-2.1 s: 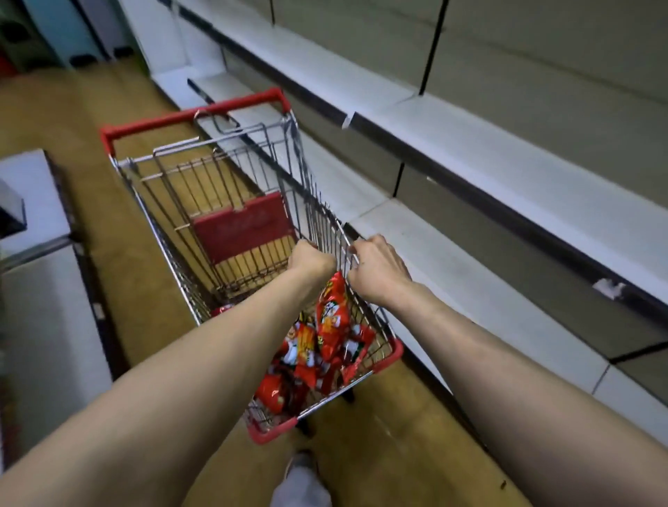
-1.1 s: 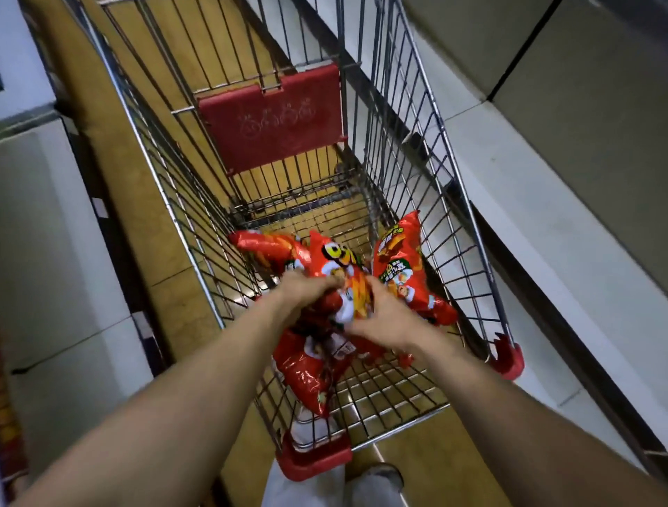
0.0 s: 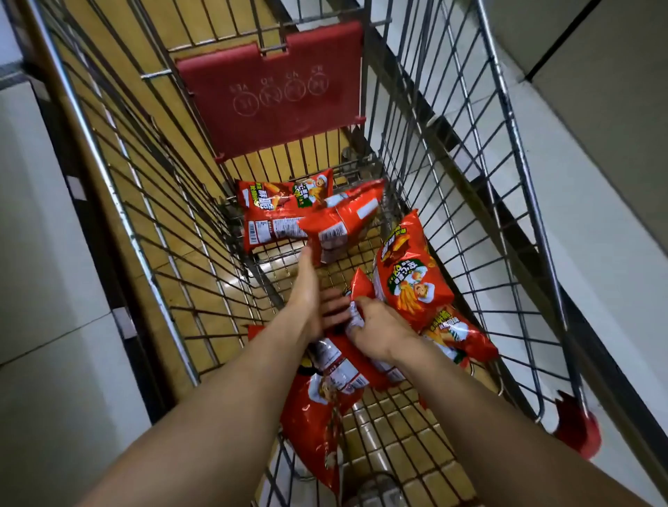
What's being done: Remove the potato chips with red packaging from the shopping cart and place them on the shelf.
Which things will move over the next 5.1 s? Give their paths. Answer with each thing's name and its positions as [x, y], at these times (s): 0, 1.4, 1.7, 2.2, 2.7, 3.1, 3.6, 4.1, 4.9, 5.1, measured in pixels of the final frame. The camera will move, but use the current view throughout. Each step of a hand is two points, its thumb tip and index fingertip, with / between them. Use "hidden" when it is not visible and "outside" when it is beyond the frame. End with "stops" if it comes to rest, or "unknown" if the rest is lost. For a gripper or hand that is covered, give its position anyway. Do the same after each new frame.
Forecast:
red potato chip bag: [311, 416] [291, 393] [305, 375] [444, 358] hidden hidden hidden hidden hidden hidden
red potato chip bag: [342, 364] [320, 323] [319, 300] [423, 91] hidden hidden hidden hidden hidden hidden
red potato chip bag: [342, 220] [325, 215] [325, 215] [325, 215] [325, 215] hidden hidden hidden hidden hidden
left hand: [315, 245]/[333, 272] [326, 272]/[321, 264] [333, 256]/[320, 242] [329, 109]/[311, 129] unknown
right hand: [352, 324]/[351, 308] [260, 409]/[289, 328] [297, 379]/[303, 325] [453, 364]/[481, 307] unknown

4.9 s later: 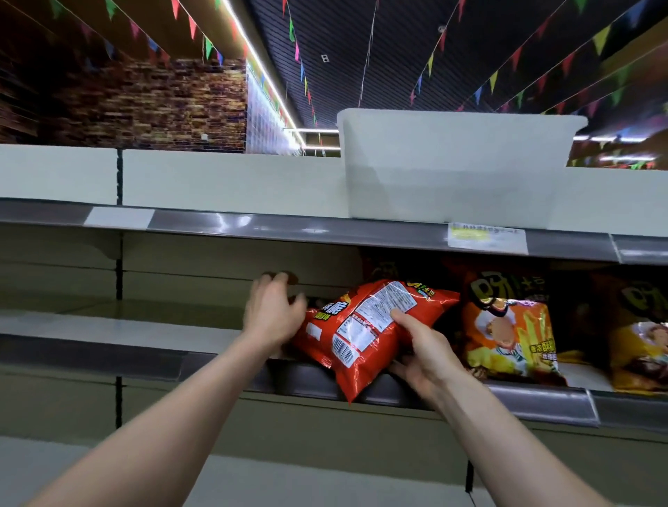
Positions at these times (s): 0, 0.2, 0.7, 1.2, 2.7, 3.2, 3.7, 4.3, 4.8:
red potato chip bag: [371, 329] [380, 322] [359, 313] [360, 323] [405, 296] [402, 305] [413, 313] stops
red potato chip bag: [305, 329] [317, 313] [317, 313] [317, 313] [317, 313] [323, 325] [293, 324] [289, 316] [301, 314]
left hand: [301, 292]/[291, 280] [385, 293]/[367, 301] [361, 293]/[389, 329] [340, 314]/[332, 317] [406, 293]/[397, 321] [347, 288]/[332, 274] [296, 293]/[269, 310] [289, 320]/[251, 296] [298, 306]/[277, 309]
right hand: [385, 313]/[385, 310] [403, 296]/[387, 305] [409, 293]/[416, 304] [416, 296]/[425, 311] [404, 316]/[422, 283] [399, 313]/[417, 286] [323, 309]/[343, 305] [316, 304]/[332, 312] [303, 321]/[333, 318]

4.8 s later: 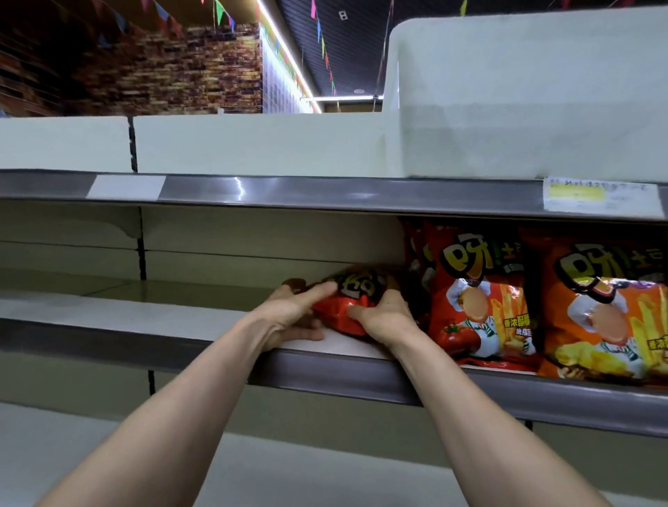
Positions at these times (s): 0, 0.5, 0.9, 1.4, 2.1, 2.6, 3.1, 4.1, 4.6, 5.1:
red potato chip bag: [350, 300] [342, 286] [331, 282] [315, 298] [311, 287] [315, 273] [342, 265] [366, 258] [365, 258] [359, 257]
left hand: [336, 287]/[311, 289] [339, 285]/[329, 286] [320, 271]/[315, 292] [298, 256]/[299, 271] [288, 243]/[299, 267] [297, 255]/[298, 265] [306, 266]/[308, 274] [365, 269]/[356, 257] [364, 272]/[352, 234] [345, 266]/[313, 234]
right hand: [342, 303]/[375, 300] [364, 272]/[376, 298] [355, 276]/[377, 293] [370, 286]/[368, 295] [357, 303]/[367, 304] [347, 278]/[348, 275] [356, 280]/[354, 271] [368, 261]/[389, 252] [361, 282]/[387, 238] [351, 288]/[358, 261]

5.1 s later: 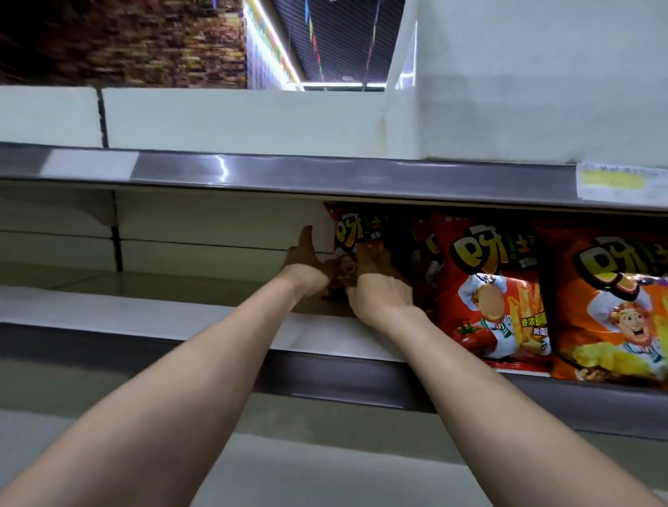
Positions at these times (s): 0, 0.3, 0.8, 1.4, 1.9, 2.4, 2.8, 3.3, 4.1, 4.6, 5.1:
red potato chip bag: hidden hidden hidden outside outside outside outside outside outside outside [136, 266]
red potato chip bag: hidden hidden hidden outside outside outside outside outside outside outside [220, 377]
left hand: [341, 260]/[306, 224] [321, 266]/[291, 226] [134, 382]/[122, 348] outside unknown
right hand: [349, 283]/[356, 254] [339, 288]/[341, 276] [186, 390]/[193, 370] outside outside outside outside outside outside outside [229, 364]/[247, 371]

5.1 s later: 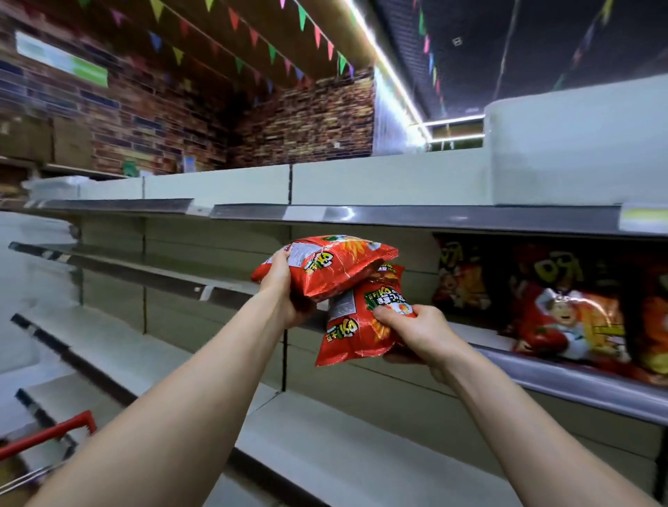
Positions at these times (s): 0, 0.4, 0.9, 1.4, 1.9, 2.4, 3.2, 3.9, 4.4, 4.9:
red potato chip bag: [326, 263] [378, 268] [376, 268] [374, 268] [363, 268] [384, 269] [394, 272] [377, 290] stops
red potato chip bag: [365, 319] [422, 299] [394, 282] [389, 264] [403, 273] [420, 283] [435, 290] [445, 281] [455, 274] [450, 271]
left hand: [298, 250]/[316, 264] [351, 251]/[370, 262] [366, 251]/[385, 264] [363, 258]/[386, 270] [354, 258]/[368, 263] [365, 266]/[391, 278] [382, 250]/[395, 270] [449, 288]/[450, 288] [470, 265]/[444, 251] [466, 275]/[449, 251]
right hand: [371, 311]/[378, 321] [429, 295]/[449, 293] [408, 312]/[432, 276] [406, 266]/[424, 262] [397, 270]/[433, 270] [405, 249]/[432, 242] [466, 291]/[467, 305] [485, 281]/[490, 296] [490, 277]/[514, 273] [467, 288]/[471, 263]

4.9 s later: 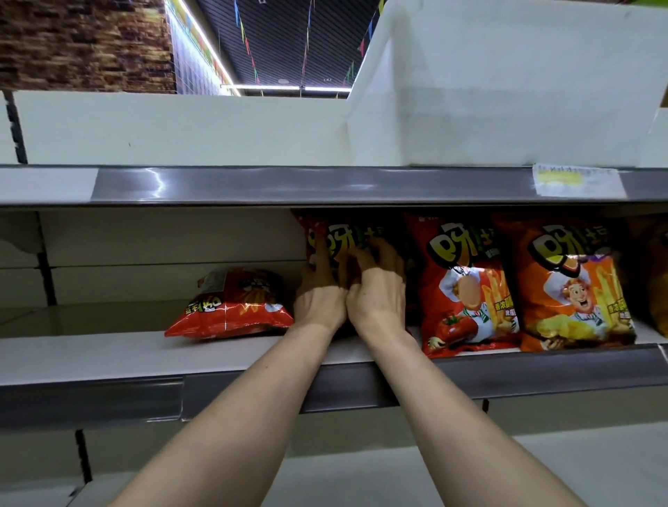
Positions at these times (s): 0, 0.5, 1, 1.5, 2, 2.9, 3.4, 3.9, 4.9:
red potato chip bag: [232, 306] [241, 314] [228, 309] [253, 290] [237, 293] [255, 280] [329, 283] [365, 276] [364, 290]
left hand: [350, 262]/[322, 233] [247, 259]/[223, 245] [223, 283]/[219, 305] [221, 245]/[241, 283] [201, 222]/[203, 278] [221, 242]/[238, 260] [287, 262]/[291, 282] [374, 294]/[366, 297] [335, 303]/[328, 311]
right hand: [355, 279]/[352, 246] [310, 289]/[300, 277] [240, 287]/[271, 301] [290, 286]/[268, 307] [282, 270]/[283, 285] [303, 256]/[291, 270] [382, 253]/[367, 260] [390, 256]/[396, 265] [383, 270]/[394, 276]

